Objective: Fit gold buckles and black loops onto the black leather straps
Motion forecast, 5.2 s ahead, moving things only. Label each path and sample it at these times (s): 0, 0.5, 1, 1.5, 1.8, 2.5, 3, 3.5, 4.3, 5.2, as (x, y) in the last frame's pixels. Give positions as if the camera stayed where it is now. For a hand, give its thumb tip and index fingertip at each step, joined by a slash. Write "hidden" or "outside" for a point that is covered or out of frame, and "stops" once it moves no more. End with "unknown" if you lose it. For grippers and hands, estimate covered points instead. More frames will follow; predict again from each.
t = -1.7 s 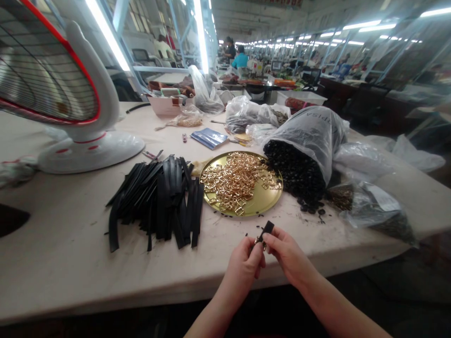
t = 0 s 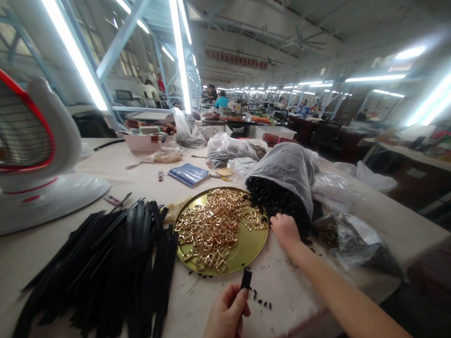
black leather strap: (245, 284) (249, 271) (246, 302) (243, 298) (245, 299) (249, 313) (250, 330) (246, 324) (232, 282) (233, 280)
gold buckle: hidden hidden (251, 290) (246, 288) (248, 291) (263, 287) (274, 314) hidden hidden (266, 284)
small black loop: hidden (258, 262) (257, 289) (250, 297) (251, 300) (256, 309) (256, 330) (251, 321) (251, 283) hidden
black leather strap: hidden hidden hidden hidden hidden hidden hidden hidden (170, 256) (243, 318)
left hand: (250, 287)/(247, 298) (254, 273)/(251, 279) (254, 306)/(251, 314) (248, 300)/(242, 275) (253, 298)/(243, 278) (259, 325)/(252, 317) outside/(252, 336) (247, 337)/outside (171, 262)/(165, 264) (251, 290)/(251, 287)
right hand: (273, 223)/(271, 225) (259, 273)/(258, 261) (260, 293)/(258, 286) (256, 295)/(251, 293) (253, 296)/(248, 286) (258, 295)/(261, 285) (262, 328)/(260, 334) (256, 315)/(254, 305) (259, 278)/(258, 270) (253, 228)/(252, 230)

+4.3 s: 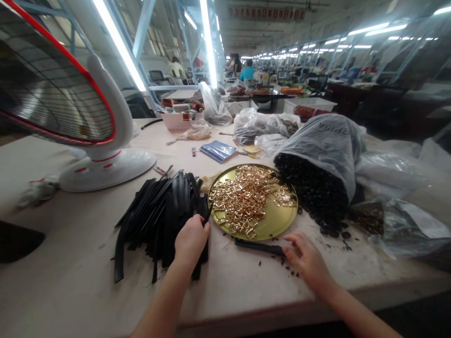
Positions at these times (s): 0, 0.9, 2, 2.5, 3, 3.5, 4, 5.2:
black leather strap: (206, 218) (272, 276) (292, 296) (292, 287) (311, 302) (319, 313) (314, 277) (311, 282)
small black loop: hidden hidden (310, 225) (303, 243) (310, 245) (318, 252) (327, 256) (319, 269)
left hand: (207, 222)/(203, 223) (280, 256)/(279, 254) (300, 276)/(298, 267) (300, 271)/(303, 263) (316, 285)/(319, 269) (325, 293)/(330, 280) (321, 290)/(320, 270) (309, 283)/(308, 295)
right hand: (286, 248)/(285, 241) (280, 204)/(279, 206) (311, 224)/(315, 229) (306, 242)/(302, 238) (312, 244)/(309, 242) (321, 251)/(316, 247) (330, 254)/(323, 249) (323, 265)/(321, 269)

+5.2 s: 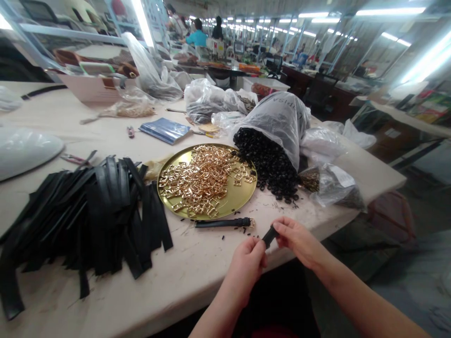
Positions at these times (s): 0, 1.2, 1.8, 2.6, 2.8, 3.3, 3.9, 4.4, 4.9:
black leather strap: (266, 241) (279, 272) (273, 272) (250, 223) (228, 212) (227, 212) (242, 226) stops
small black loop: (273, 229) (282, 231) (273, 236) (244, 221) hidden hidden hidden hidden hidden
gold buckle: hidden hidden hidden hidden hidden (246, 172) (248, 229) (250, 223) (241, 230)
left hand: (265, 243)/(264, 253) (288, 254)/(291, 245) (274, 261)/(281, 241) (247, 227)/(243, 218) (232, 214)/(234, 218) (229, 213)/(232, 220) (245, 227)/(244, 233) (246, 235)/(248, 242) (245, 239)/(247, 238)
right hand: (275, 225)/(274, 229) (281, 228)/(282, 230) (274, 240)/(270, 236) (246, 231)/(243, 231) (248, 198)/(245, 196) (247, 173)/(244, 173) (248, 230)/(249, 225) (253, 224)/(251, 219) (243, 231)/(245, 228)

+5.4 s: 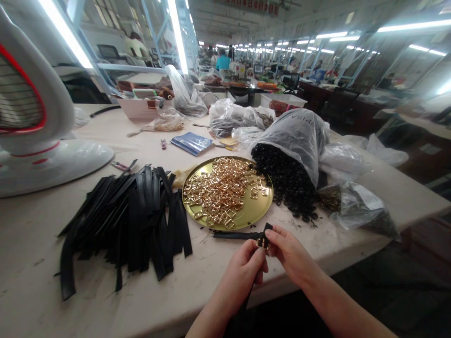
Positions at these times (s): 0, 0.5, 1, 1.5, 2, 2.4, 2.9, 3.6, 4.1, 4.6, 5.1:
black leather strap: (259, 246) (263, 252) (260, 251) (263, 247) (260, 236) (263, 241) (258, 259) (258, 251) (257, 254) (263, 263) (262, 255)
gold buckle: (261, 241) (264, 249) (262, 246) (269, 237) (265, 242) (262, 246) (258, 251) (271, 240) (273, 241) (281, 250) (275, 251)
small black loop: hidden hidden hidden hidden hidden (271, 230) (263, 258) (262, 248) (261, 252) (266, 262) (263, 254)
left hand: (267, 248)/(267, 257) (272, 255)/(269, 265) (268, 254)/(267, 265) (266, 248)/(266, 242) (261, 238)/(260, 242) (265, 243)/(264, 247) (262, 259)/(253, 231) (262, 258)/(258, 256) (264, 260)/(259, 255) (267, 265)/(263, 264) (264, 260)/(262, 259)
right hand: (267, 233)/(269, 242) (268, 244)/(269, 249) (267, 246)/(269, 248) (273, 252)/(268, 257) (277, 204)/(277, 206) (275, 235)/(271, 228) (272, 258)/(267, 257) (266, 248)/(273, 248) (264, 245)/(264, 237) (268, 256)/(273, 252) (265, 255)/(267, 254)

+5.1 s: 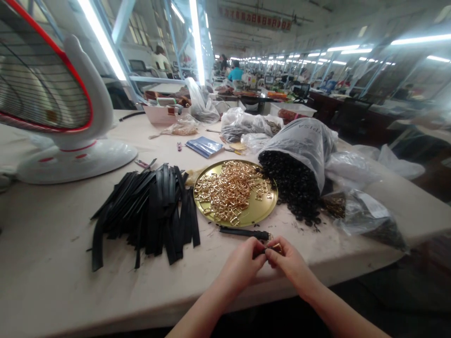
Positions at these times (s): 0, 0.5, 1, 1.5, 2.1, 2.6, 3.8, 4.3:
black leather strap: (264, 249) (245, 239) stops
gold buckle: (276, 247) (275, 241) (273, 236) stops
small black loop: (265, 248) (263, 242) (261, 236) stops
black leather strap: hidden (190, 200) (197, 204) (249, 253) (270, 247) (270, 255) (277, 242) (281, 262)
small black loop: hidden hidden hidden hidden hidden (282, 199) (289, 228) (294, 232)
left hand: (265, 254)/(263, 253) (202, 210)/(196, 208) (203, 205)/(186, 191) (250, 253)/(245, 253) (274, 251)/(275, 254) (270, 236)/(272, 234) (280, 245)/(281, 240) (291, 258)/(289, 256)
right hand: (267, 248)/(268, 249) (262, 245)/(262, 229) (280, 230)/(278, 225) (287, 240)/(295, 259) (280, 223)/(288, 237) (284, 200)/(282, 199) (291, 227)/(287, 222) (297, 230)/(297, 227)

